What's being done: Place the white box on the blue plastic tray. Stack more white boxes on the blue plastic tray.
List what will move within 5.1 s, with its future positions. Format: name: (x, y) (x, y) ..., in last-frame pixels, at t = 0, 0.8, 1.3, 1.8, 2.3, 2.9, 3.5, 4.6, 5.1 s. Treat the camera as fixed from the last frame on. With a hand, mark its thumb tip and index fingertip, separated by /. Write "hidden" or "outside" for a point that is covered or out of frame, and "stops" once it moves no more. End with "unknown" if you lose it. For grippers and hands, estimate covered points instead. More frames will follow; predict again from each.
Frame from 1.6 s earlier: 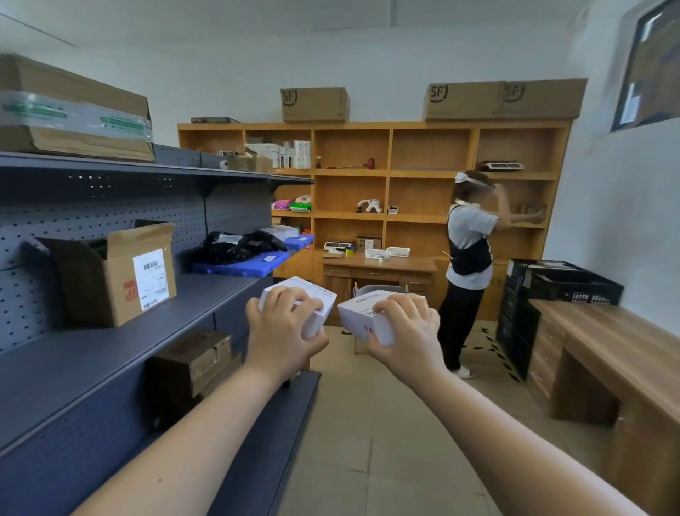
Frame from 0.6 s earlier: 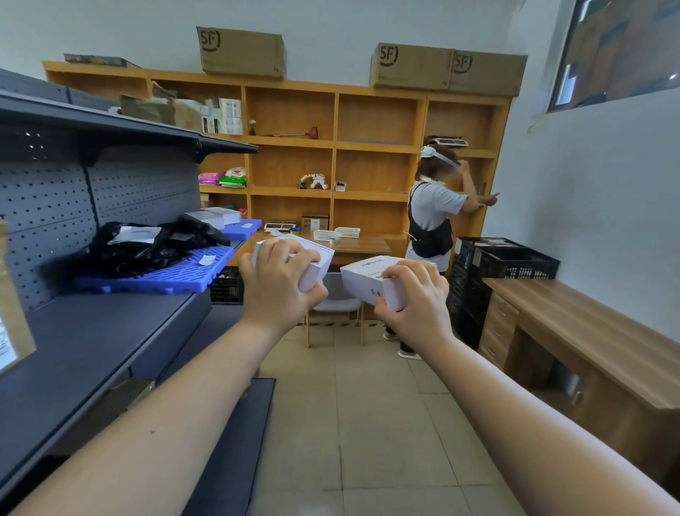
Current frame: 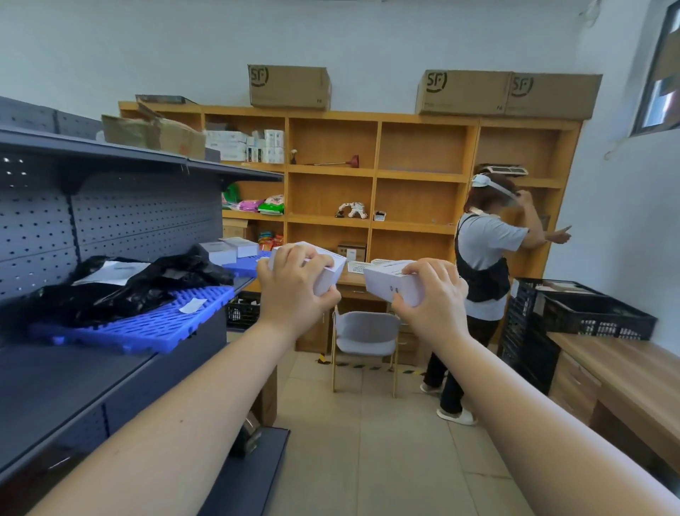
small white box with barcode label: (311, 265) (299, 276) (283, 256) (238, 247) (201, 253) (182, 259) (190, 254) (190, 254) hidden
small white box with barcode label: (395, 281) (358, 263) (323, 248) (283, 226) (263, 224) (254, 224) (255, 227) hidden hidden
left hand: (331, 284)/(324, 265) (309, 270)/(305, 261) (288, 246)/(285, 238) (259, 232)/(255, 227) (242, 232)/(235, 228) (237, 232)/(224, 221) (216, 237)/(199, 217) (99, 274)/(39, 251) outside
right hand: (395, 293)/(406, 269) (357, 275)/(360, 259) (320, 266)/(318, 252) (282, 238)/(283, 228) (260, 235)/(259, 226) (237, 242)/(235, 229) (218, 238)/(210, 227) (121, 264)/(97, 252) outside

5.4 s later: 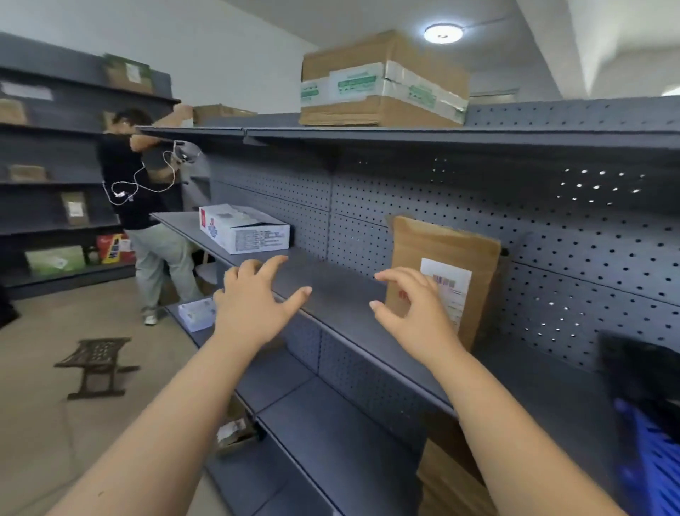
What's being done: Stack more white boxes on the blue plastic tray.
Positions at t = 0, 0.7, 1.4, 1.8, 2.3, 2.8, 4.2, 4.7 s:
left hand: (308, 286)/(284, 256) (213, 346)/(203, 333) (111, 364)/(105, 340) (62, 358)/(55, 332) (46, 338)/(50, 320) (65, 298)/(62, 290) (150, 278)/(157, 270) (171, 289)/(183, 283)
right hand: (372, 300)/(373, 277) (281, 347)/(280, 326) (177, 343)/(175, 330) (112, 336)/(103, 325) (112, 308)/(95, 300) (112, 308)/(109, 303) (163, 293)/(176, 287) (173, 302)/(191, 299)

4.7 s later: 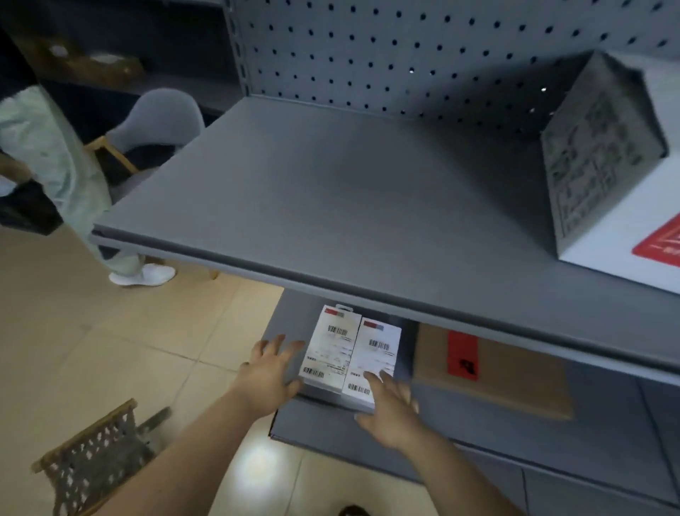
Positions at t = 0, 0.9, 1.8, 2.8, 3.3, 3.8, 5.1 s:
white box with barcode and hang tab: (330, 347) (330, 347) (318, 363) (310, 356) (342, 330) (486, 388) hidden
white box with barcode and red stripe: (373, 359) (373, 359) (374, 378) (373, 375) (416, 368) (623, 505) hidden
left hand: (304, 377)/(304, 340) (339, 385)/(345, 349) (338, 406)/(340, 365) (301, 412)/(317, 378) (325, 395)/(346, 359) (470, 475)/(498, 437) unknown
right hand: (356, 411)/(365, 367) (345, 389)/(359, 360) (336, 401)/(361, 365) (343, 424)/(358, 384) (379, 431)/(394, 382) outside unknown

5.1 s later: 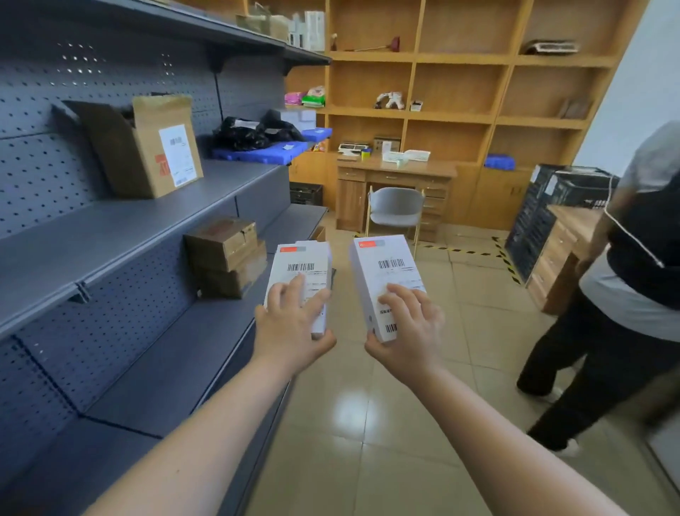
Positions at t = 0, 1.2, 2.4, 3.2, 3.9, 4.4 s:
white box with barcode and hang tab: (300, 284) (344, 67) (325, 81) (312, 89) (302, 95) (286, 103)
white box with barcode and red stripe: (387, 281) (416, 81) (379, 93) (358, 98) (325, 107) (299, 106)
left hand: (326, 333)/(323, 295) (361, 101)/(360, 72) (334, 98)/(335, 85) (324, 102)/(323, 88) (313, 104)/(313, 92) (296, 107)/(295, 96)
right hand: (371, 332)/(383, 300) (392, 112)/(402, 83) (365, 107)/(370, 90) (357, 107)/(359, 94) (331, 112)/(331, 99) (302, 104)/(302, 90)

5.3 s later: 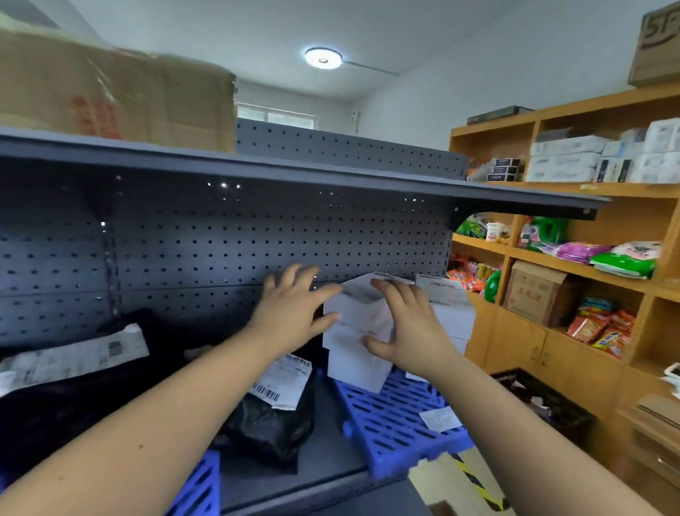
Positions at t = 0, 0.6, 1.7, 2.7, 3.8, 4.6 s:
black plastic mailer bag with label: (80, 378) (80, 378) (57, 385) (87, 385) (61, 387) outside
left hand: (339, 313)/(339, 280) (186, 389)/(180, 347) outside outside outside (11, 509)/(39, 443)
right hand: (361, 338)/(374, 283) (239, 429)/(252, 351) outside (71, 418)/(59, 401) (68, 450)/(52, 451) (97, 467)/(54, 441)

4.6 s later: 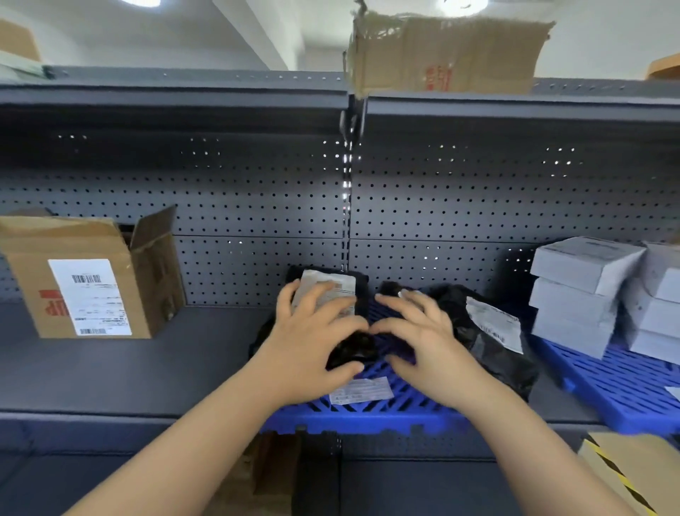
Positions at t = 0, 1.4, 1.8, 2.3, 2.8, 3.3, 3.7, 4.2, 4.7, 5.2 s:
black plastic mailer bag with label: (317, 317) (323, 320) (323, 320) (295, 316) (291, 315) (300, 310) (301, 308) (294, 301) stops
black plastic mailer bag with label: (489, 335) (457, 313) (421, 310) (395, 315) (397, 313) (399, 307) (393, 305) stops
left hand: (359, 367)/(361, 330) (419, 354)/(416, 335) (403, 338)/(391, 328) (363, 363)/(349, 301) (301, 373)/(299, 349) (298, 361)/(303, 349) (334, 335)/(326, 307) (375, 313)/(374, 262) (513, 334)/(508, 281) (674, 304)/(655, 294)
right hand: (389, 357)/(368, 332) (481, 385)/(483, 350) (460, 350)/(459, 339) (434, 367)/(434, 349) (399, 364)/(396, 341) (396, 343)/(394, 344) (376, 337)/(387, 318) (410, 327)/(406, 276) (536, 355)/(524, 304) outside

